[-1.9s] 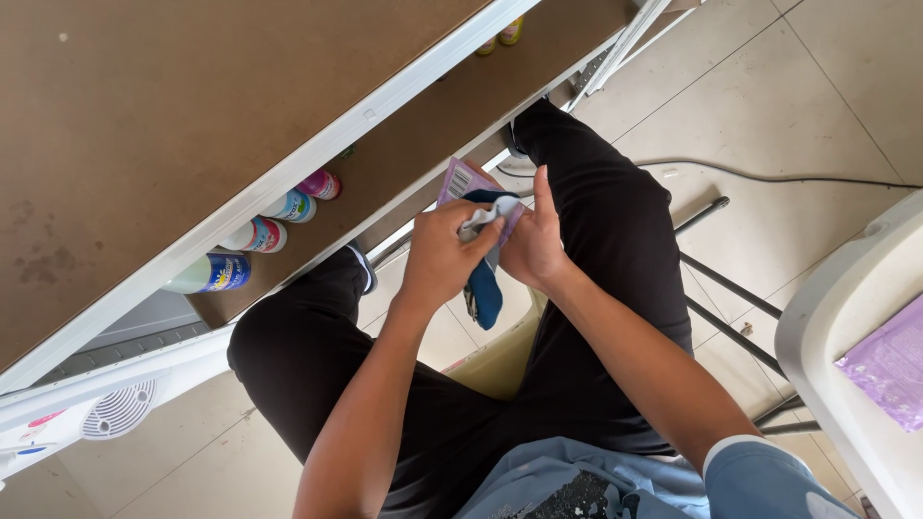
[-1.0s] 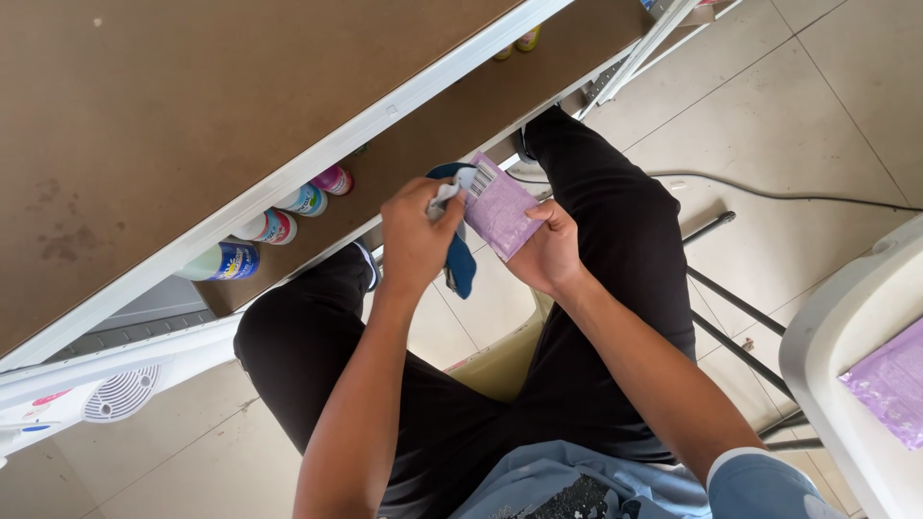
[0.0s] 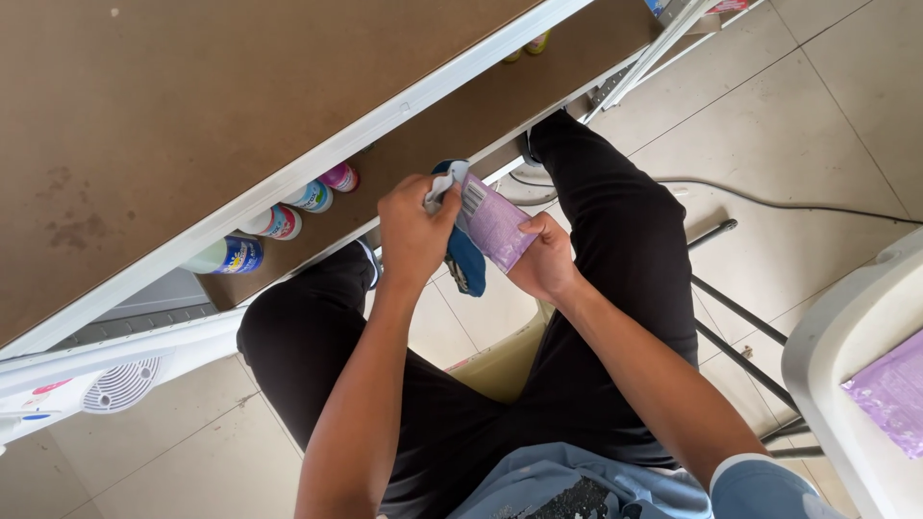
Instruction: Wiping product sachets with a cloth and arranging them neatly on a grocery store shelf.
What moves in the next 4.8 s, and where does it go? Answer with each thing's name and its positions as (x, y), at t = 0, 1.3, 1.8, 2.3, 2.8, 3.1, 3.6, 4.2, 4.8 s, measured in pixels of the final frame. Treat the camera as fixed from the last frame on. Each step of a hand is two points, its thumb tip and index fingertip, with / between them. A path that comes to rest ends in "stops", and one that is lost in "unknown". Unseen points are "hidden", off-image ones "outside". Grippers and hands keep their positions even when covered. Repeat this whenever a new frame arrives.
blue and grey striped cloth: (457, 223) (489, 191) (491, 201) (479, 191) (506, 205) (487, 195) (499, 212) (485, 200) (502, 224)
purple Downy sachet: (495, 222) (532, 207) (530, 202) (530, 221) (513, 179) (530, 211) (503, 179) (531, 197) (523, 190)
left hand: (460, 191)/(453, 190) (533, 232)/(530, 181) (526, 231)/(517, 188) (518, 218)/(513, 172) (539, 240)/(547, 200) (529, 231)/(534, 196) (537, 246)/(546, 217) (517, 238)/(519, 211) (536, 257)/(540, 225)
right hand: (526, 225)/(475, 201) (560, 214)/(507, 186) (566, 217)/(508, 179) (549, 221)/(503, 191) (569, 195)/(510, 186) (580, 181)/(497, 180) (586, 178)/(505, 187) (596, 172)/(510, 166) (588, 176)/(513, 175)

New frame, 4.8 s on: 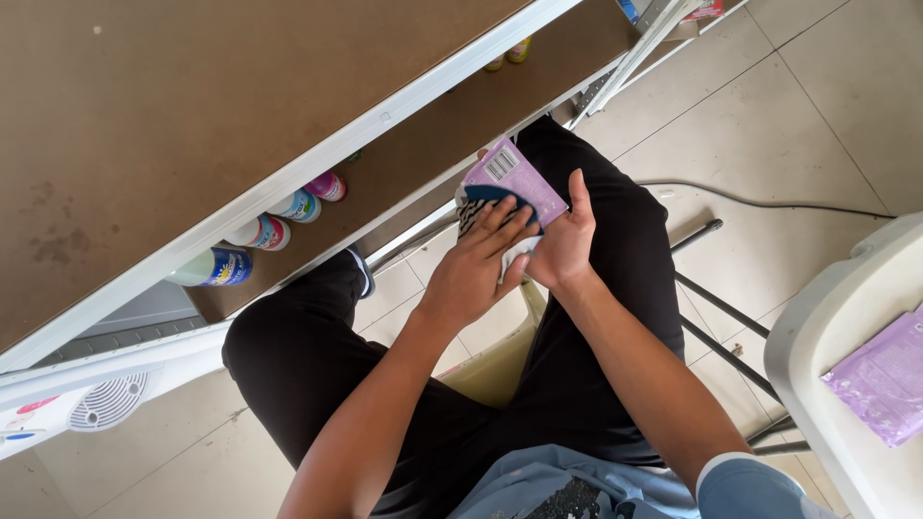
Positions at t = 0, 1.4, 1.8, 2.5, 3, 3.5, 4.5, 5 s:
blue and grey striped cloth: (493, 221) (455, 229) (451, 192) (469, 228) (484, 187) (471, 183) (485, 193) (486, 197)
purple Downy sachet: (515, 186) (498, 214) (495, 217) (520, 215) (517, 217) (513, 216) (525, 219) (526, 212)
left hand: (528, 253)/(531, 221) (418, 169)/(454, 171) (479, 178)/(462, 177) (500, 218)/(492, 195) (499, 212)/(492, 169) (500, 231)/(487, 169) (512, 242)/(510, 175) (514, 252)/(525, 195)
right hand: (580, 173)/(505, 171) (516, 209)/(483, 185) (500, 211)/(492, 195) (543, 185)/(488, 174) (555, 179)/(496, 175) (531, 209)/(490, 190) (536, 214)/(491, 189) (575, 178)/(490, 181)

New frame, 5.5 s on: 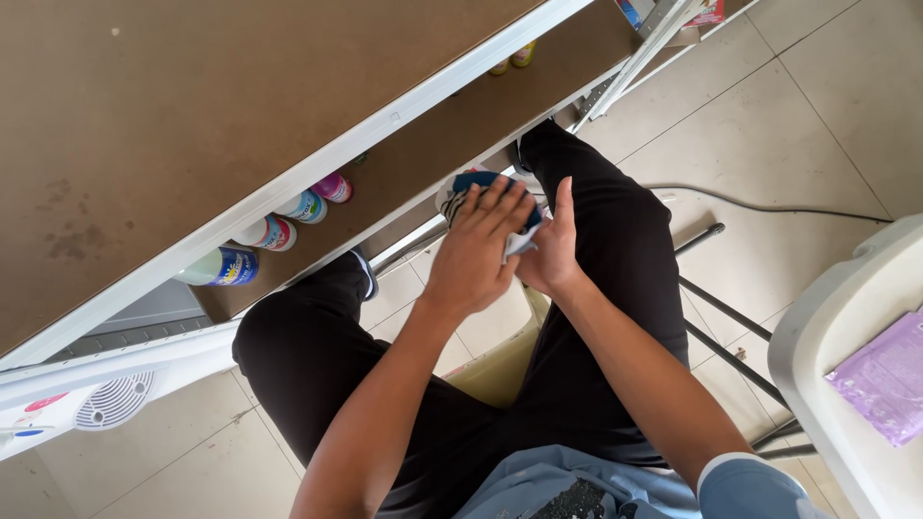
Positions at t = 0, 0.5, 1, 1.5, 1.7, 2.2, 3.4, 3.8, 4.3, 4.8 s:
blue and grey striped cloth: (490, 203) (497, 209) (482, 200) (477, 196) (489, 209) (481, 195) (507, 222) (510, 224) (496, 219) (479, 216)
purple Downy sachet: (524, 198) (492, 181) (519, 204) (522, 208) (519, 200) (524, 198) (533, 190) (525, 190) (518, 194) (515, 205)
left hand: (515, 253)/(530, 199) (520, 257)/(535, 203) (509, 248)/(511, 185) (509, 238)/(498, 176) (513, 253)/(512, 190) (505, 241)/(498, 179) (509, 263)/(517, 199) (517, 264)/(523, 205) (517, 265)/(525, 208) (505, 264)/(517, 209)
right hand: (574, 181)/(492, 184) (575, 181)/(492, 188) (564, 179)/(491, 178) (551, 184)/(493, 174) (553, 187)/(497, 180) (560, 183)/(504, 168) (583, 179)/(528, 151) (571, 184)/(517, 164) (557, 189)/(504, 168) (567, 181)/(492, 178)

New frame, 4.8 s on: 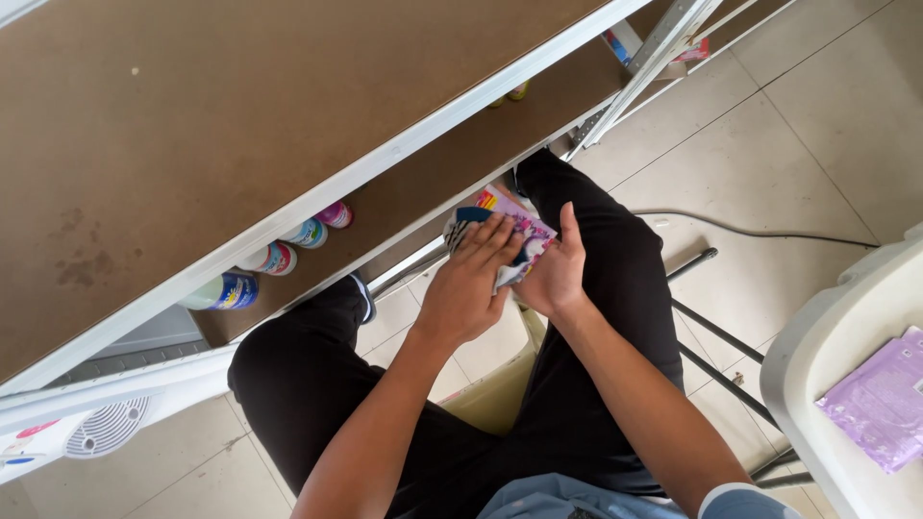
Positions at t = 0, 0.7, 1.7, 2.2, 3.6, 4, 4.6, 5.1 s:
blue and grey striped cloth: (482, 235) (461, 225) (493, 237) (497, 253) (494, 239) (493, 238) (483, 235) (455, 210)
purple Downy sachet: (516, 225) (508, 234) (518, 247) (491, 214) (522, 254) (523, 250) (523, 245) (510, 233)
left hand: (507, 283)/(519, 229) (456, 212)/(455, 202) (513, 248)/(497, 240) (514, 271)/(497, 259) (510, 263)/(501, 249) (510, 263)/(501, 247) (502, 261)/(493, 249) (481, 231)/(466, 221)
right hand: (568, 203)/(494, 198) (544, 206)/(487, 202) (551, 205)/(484, 214) (556, 202)/(483, 208) (543, 207)/(486, 212) (548, 199)/(486, 201) (548, 210)/(507, 206) (548, 209)/(498, 198)

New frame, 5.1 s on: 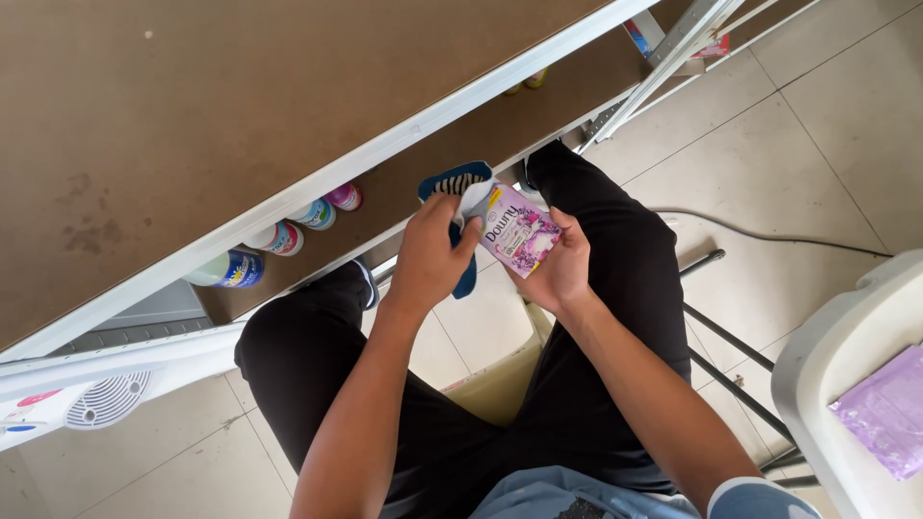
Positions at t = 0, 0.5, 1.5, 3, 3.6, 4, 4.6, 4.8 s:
blue and grey striped cloth: (460, 206) (470, 210) (482, 215) (465, 193) (462, 256) (466, 275) (483, 260) (496, 247)
purple Downy sachet: (515, 231) (516, 236) (515, 249) (506, 247) (501, 256) (532, 175) hidden hidden
left hand: (486, 228)/(471, 217) (484, 220)/(471, 210) (500, 225)/(492, 216) (483, 199)/(475, 176) (476, 197)/(489, 196) (495, 219)/(485, 214) (511, 246)/(490, 245) (508, 248)/(491, 246)
right hand: (553, 207)/(504, 196) (541, 221)/(496, 211) (541, 209)/(483, 210) (531, 233)/(495, 214) (520, 265)/(506, 242) (552, 269)/(550, 163) unknown

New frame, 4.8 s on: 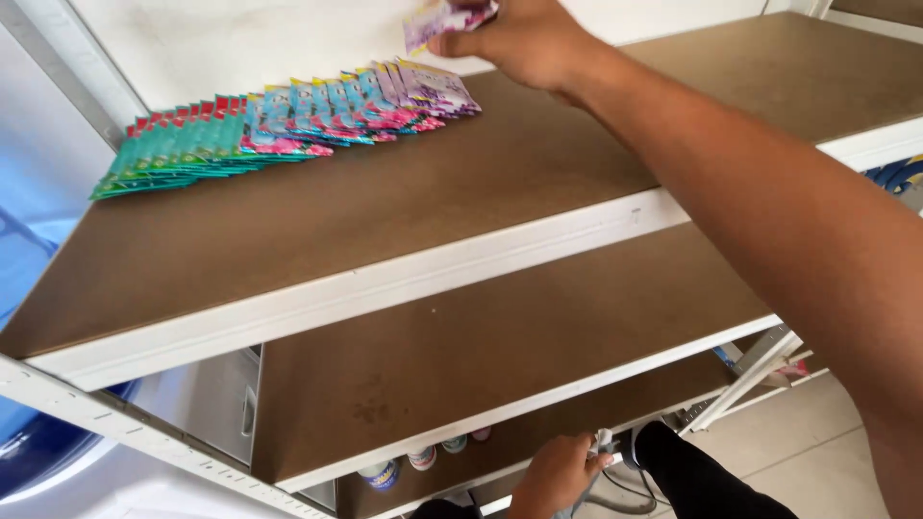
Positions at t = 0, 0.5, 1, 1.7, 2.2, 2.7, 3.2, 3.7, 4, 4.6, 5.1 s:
blue and grey striped cloth: (598, 454) (604, 445) (612, 448) (524, 477) (510, 447) (504, 453) (506, 458) (573, 470) (552, 459) (536, 436) (551, 427)
purple Downy sachet: (444, 22) (436, 93) (426, 94) hidden hidden hidden hidden hidden hidden hidden hidden
purple Downy sachet: outside outside outside outside outside outside outside (623, 473) (586, 432) (608, 442) (593, 455)
left hand: (612, 456)/(592, 453) (612, 457)/(591, 451) (619, 462)/(595, 461) (562, 449)/(544, 437) (548, 420)/(520, 411) (538, 429)/(514, 417) (538, 429)/(510, 421) (580, 429)/(576, 410) (555, 411)/(555, 402) (550, 413)/(543, 397) (566, 421)/(553, 421)
right hand: (434, 49)/(445, 27) (420, 111)/(423, 81) (419, 115)/(409, 78) (788, 339)/(795, 269) outside outside outside (624, 469)/(608, 447) (634, 452)/(587, 422) (622, 464)/(592, 430) (605, 467)/(572, 428)

